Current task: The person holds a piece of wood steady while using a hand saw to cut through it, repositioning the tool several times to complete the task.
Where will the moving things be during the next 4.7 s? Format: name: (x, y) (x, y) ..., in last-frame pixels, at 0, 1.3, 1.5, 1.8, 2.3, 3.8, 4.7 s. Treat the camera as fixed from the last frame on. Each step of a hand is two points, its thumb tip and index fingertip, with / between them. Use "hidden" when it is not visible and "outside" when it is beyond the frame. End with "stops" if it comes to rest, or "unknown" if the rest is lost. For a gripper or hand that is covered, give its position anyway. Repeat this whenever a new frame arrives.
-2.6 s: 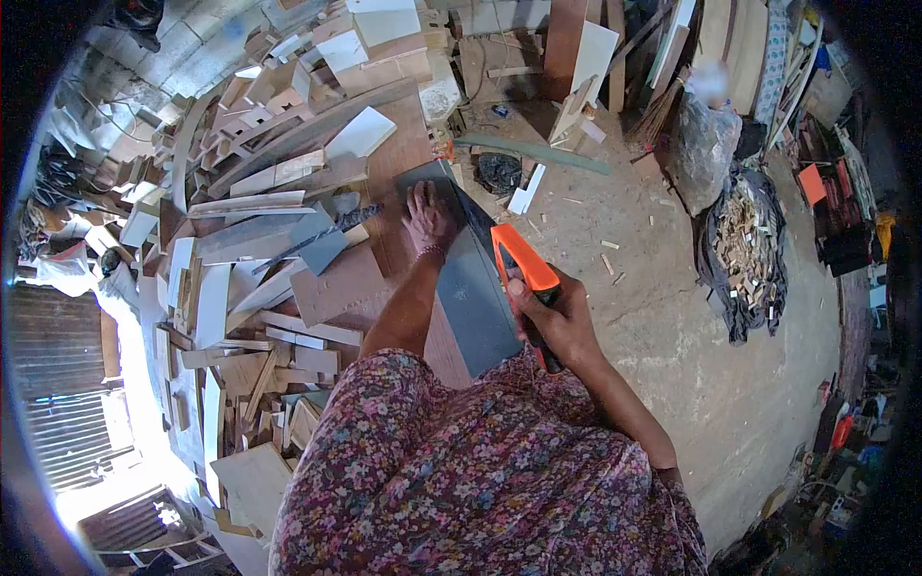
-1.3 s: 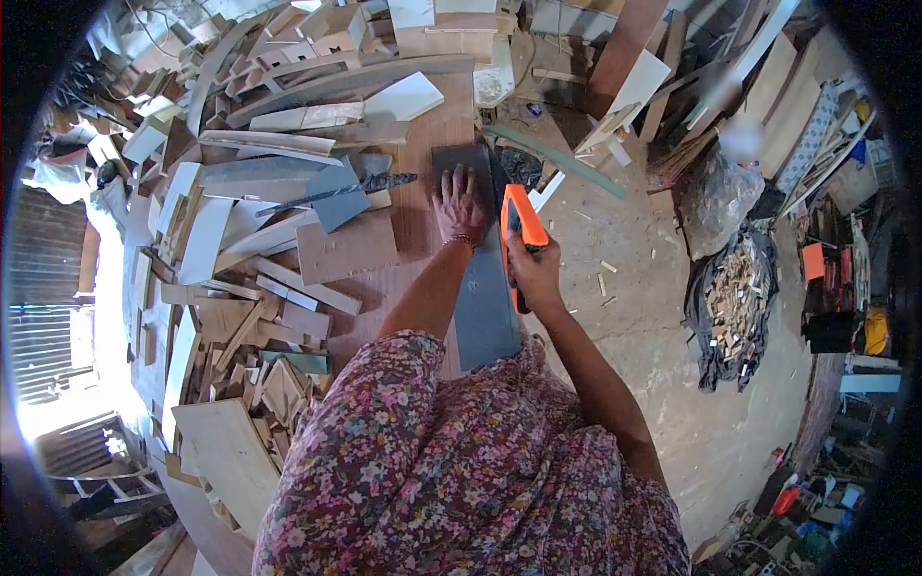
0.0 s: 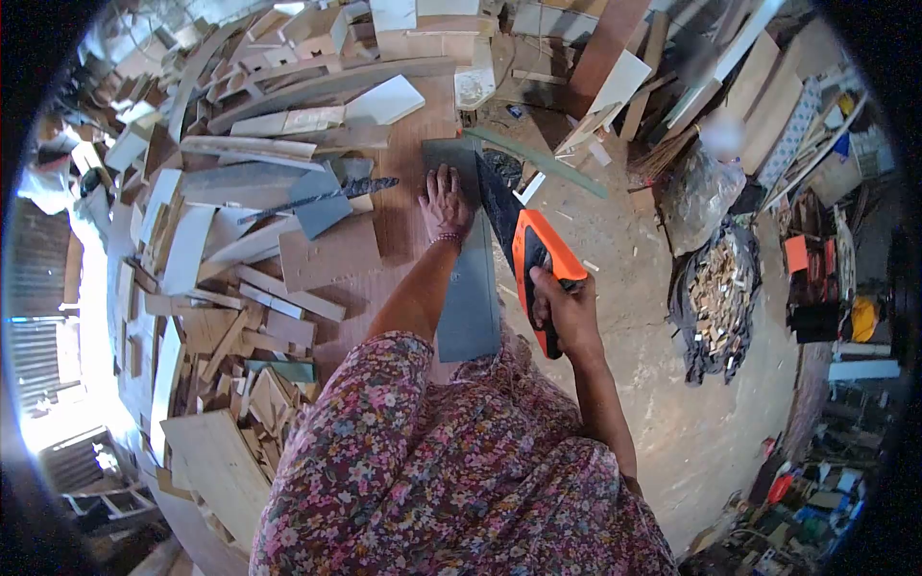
hand saw with orange handle: (530, 248) (583, 268) (584, 271) (587, 273) (576, 290) stops
left hand: (464, 196)/(454, 169) (451, 194)/(442, 171) (452, 192)/(444, 171) (451, 190)/(442, 170) (449, 188)/(437, 168) (453, 179)/(442, 159) (453, 176)/(442, 157)
right hand: (534, 272)/(537, 278) (576, 310)/(580, 304) (577, 315)/(575, 305) (579, 324)/(580, 319) (573, 356)/(578, 349) (568, 354)/(571, 344) (577, 360)/(580, 340)

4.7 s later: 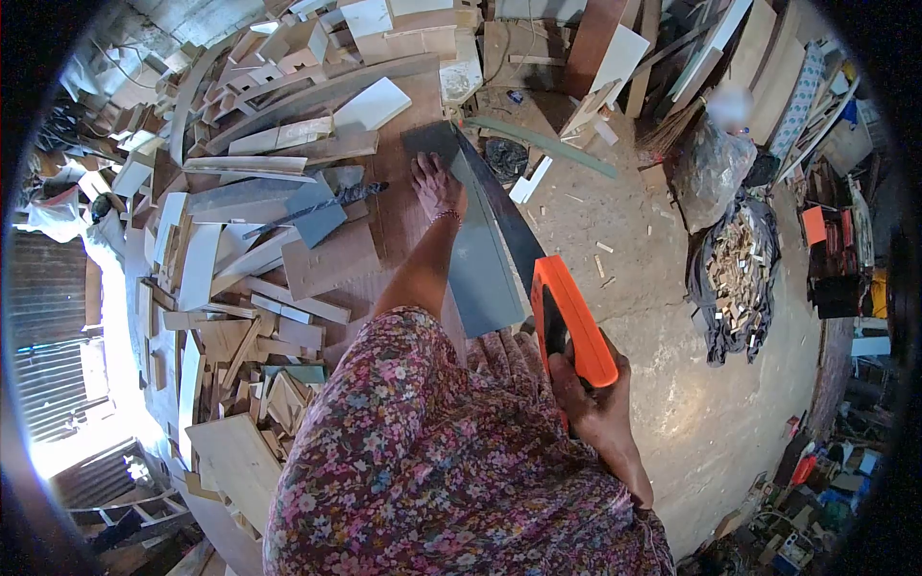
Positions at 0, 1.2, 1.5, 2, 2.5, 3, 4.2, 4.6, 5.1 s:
hand saw with orange handle: (552, 285) (507, 148) (519, 148) (513, 181) (508, 192) (540, 216) (505, 186) (511, 212) (495, 209)
long dark gray board: (474, 242) (468, 262) (453, 229) (462, 232) (470, 237) (469, 233) (462, 241) (468, 240) (473, 239)
left hand: (445, 173)/(432, 155) (455, 173)/(440, 156) (441, 137)/(436, 128) (446, 133)/(432, 123) (445, 133)/(434, 125) (445, 133)/(435, 126) (444, 140)/(432, 129) (445, 145)/(434, 144) (441, 136)/(431, 129)
right hand: (552, 360)/(558, 339) (485, 159)/(497, 188) (504, 169)/(509, 190) (511, 217)/(539, 205) (510, 216)/(538, 208) (548, 262)/(565, 259) (502, 217)/(518, 209) (506, 251)/(520, 246) (497, 240)/(506, 240)

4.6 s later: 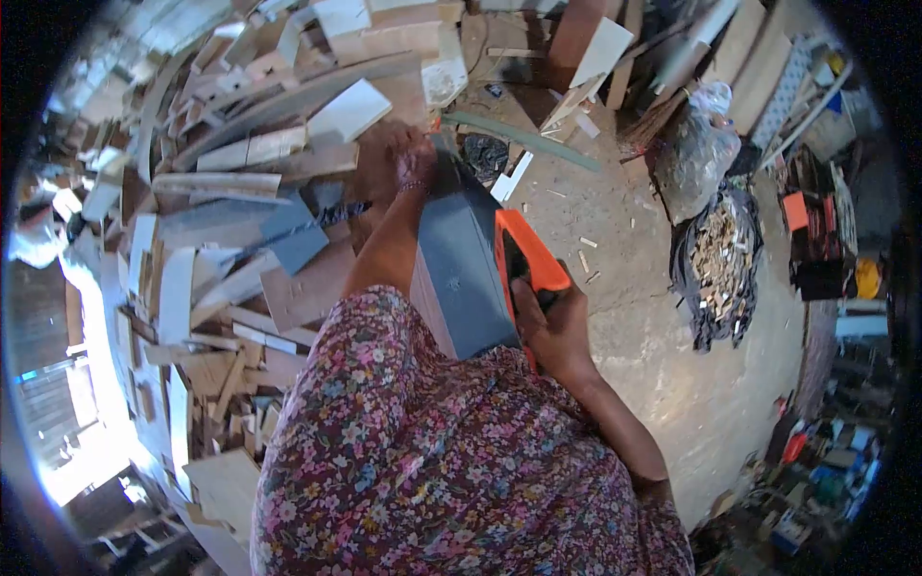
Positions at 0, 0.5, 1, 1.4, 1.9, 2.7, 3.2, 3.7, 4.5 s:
hand saw with orange handle: (516, 242) (497, 238) (492, 227) (509, 239) (506, 233) (508, 231) (514, 229) (508, 225) (493, 204)
long dark gray board: (458, 256) (463, 252) (460, 250) (459, 251) (453, 253) (448, 253) (450, 255) (448, 253) (439, 256)
left hand: (431, 155)/(419, 153) (425, 143)/(414, 136) (427, 145)/(416, 139) (420, 139)/(409, 131) (416, 138)/(406, 128) stops
right hand: (512, 286)/(525, 277) (501, 274)/(509, 271) (490, 269)/(498, 262) (514, 283)/(517, 268) (509, 274)/(514, 256) (508, 269)/(515, 259) (508, 270)/(514, 253) (509, 270)/(513, 251) (492, 255)/(501, 237)

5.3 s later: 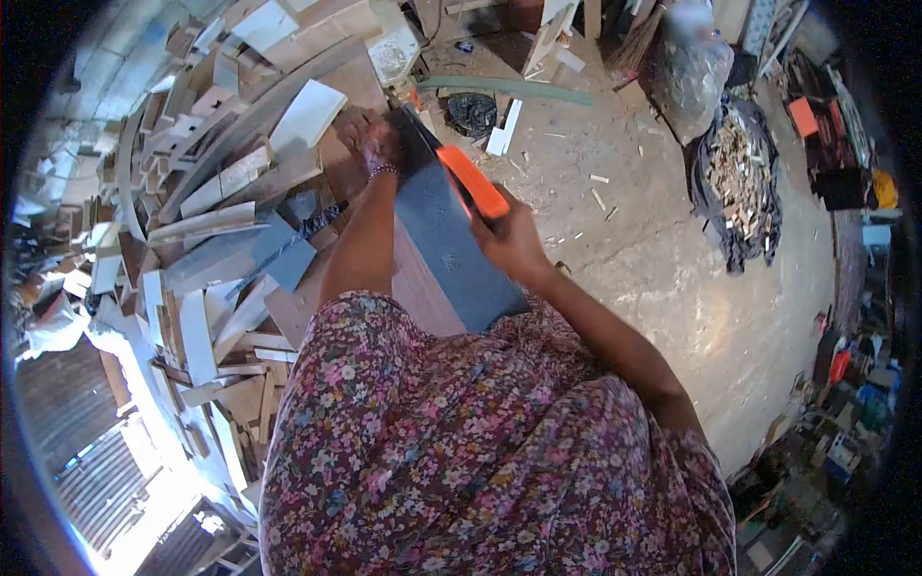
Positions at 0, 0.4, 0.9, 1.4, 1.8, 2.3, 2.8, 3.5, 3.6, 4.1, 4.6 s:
hand saw with orange handle: (461, 173) (477, 202) (475, 157) (465, 157) (447, 162) (443, 146) (452, 145) (467, 143) (473, 138) (429, 108) (472, 203)
long dark gray board: (441, 230) (436, 232) (427, 222) (430, 225) (420, 234) (427, 239) (413, 235) (414, 224) (415, 226) (434, 222) (452, 211)
left hand: (378, 126)/(366, 115) (371, 129)/(362, 122) (369, 126)/(352, 114) (374, 123)/(367, 110) (383, 122)/(374, 115) (380, 114)/(372, 107) (378, 120)/(368, 113) (383, 110)/(370, 103) (379, 110)/(366, 105) (380, 111)/(364, 105) (387, 102)/(370, 101)
right hand: (472, 220)/(471, 203) (493, 251)/(496, 232) (486, 191)/(487, 172) (476, 200)/(478, 181) (452, 208)/(467, 179) (456, 192)/(469, 167) (461, 191)/(467, 163) (470, 179)/(479, 163) (474, 171)/(481, 150) (406, 116)/(433, 132) (478, 245)/(487, 244)

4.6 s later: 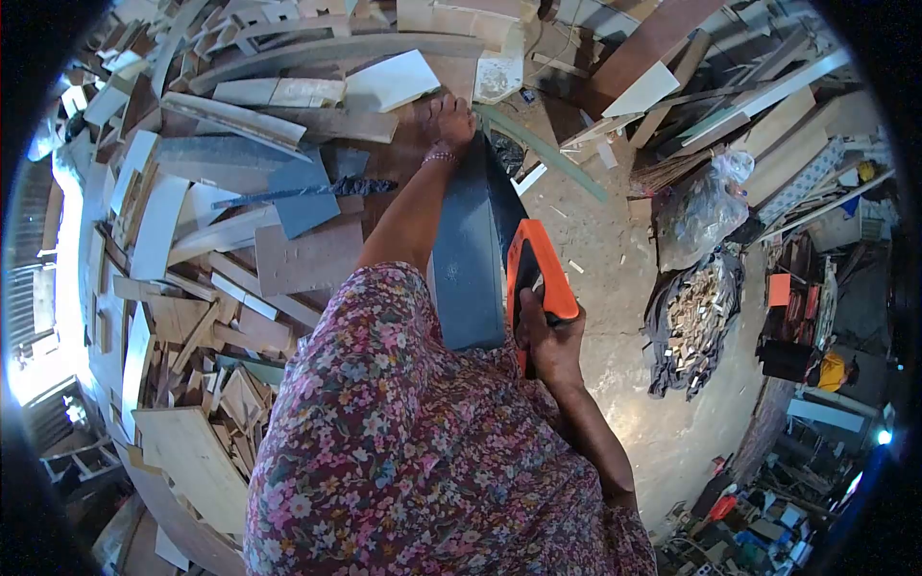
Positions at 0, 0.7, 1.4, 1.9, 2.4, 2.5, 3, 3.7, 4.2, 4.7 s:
hand saw with orange handle: (530, 256) (527, 241) (518, 224) (516, 201) (520, 182) (516, 183) (515, 185) (535, 222) (528, 190) (539, 190)
right hand: (520, 293)/(523, 295) (524, 276)/(527, 288) (509, 260)/(511, 266) (505, 226)/(508, 231) (515, 202)/(517, 217) (507, 202)/(509, 214) (508, 207)/(510, 219) (524, 257)/(526, 262) (524, 208)/(525, 220) (532, 208)/(531, 221)

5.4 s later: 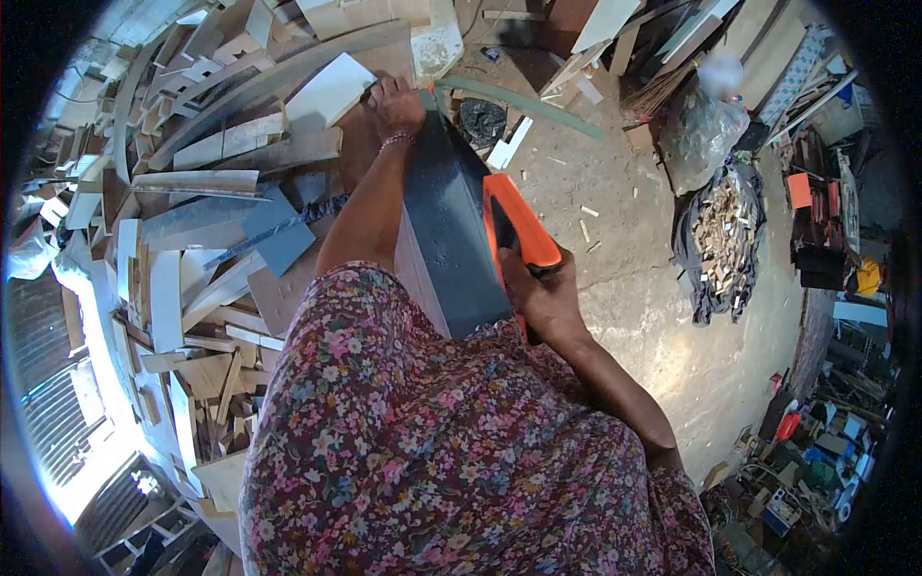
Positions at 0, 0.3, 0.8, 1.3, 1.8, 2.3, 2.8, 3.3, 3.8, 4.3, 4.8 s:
hand saw with orange handle: (507, 213) (526, 195) (483, 163) (506, 207) (487, 161) (486, 161) (494, 161) (489, 152) (492, 149) (495, 132) (493, 126)
long dark gray board: (448, 222) (446, 222) (442, 219) (448, 228) (446, 219) (443, 225) (438, 233) (438, 231) (446, 222) (445, 203) (446, 199)
left hand: (408, 99)/(399, 92) (409, 93)/(400, 85) (412, 93)/(401, 87) (414, 92)/(401, 85) (419, 95)/(407, 90) (417, 95)/(405, 86) (438, 143)/(425, 118) (429, 138)/(413, 117) (445, 139)/(421, 114) (448, 127)/(425, 101) (435, 125)/(426, 102)
right hand: (503, 254)/(507, 259) (530, 230)/(530, 236) (477, 198)/(480, 193) (500, 244)/(502, 244) (479, 196)/(481, 194) (480, 196)/(485, 194) (484, 191)/(493, 177) (477, 181)/(487, 175) (479, 180)/(488, 186) (490, 153)/(494, 158) (488, 146)/(490, 151)

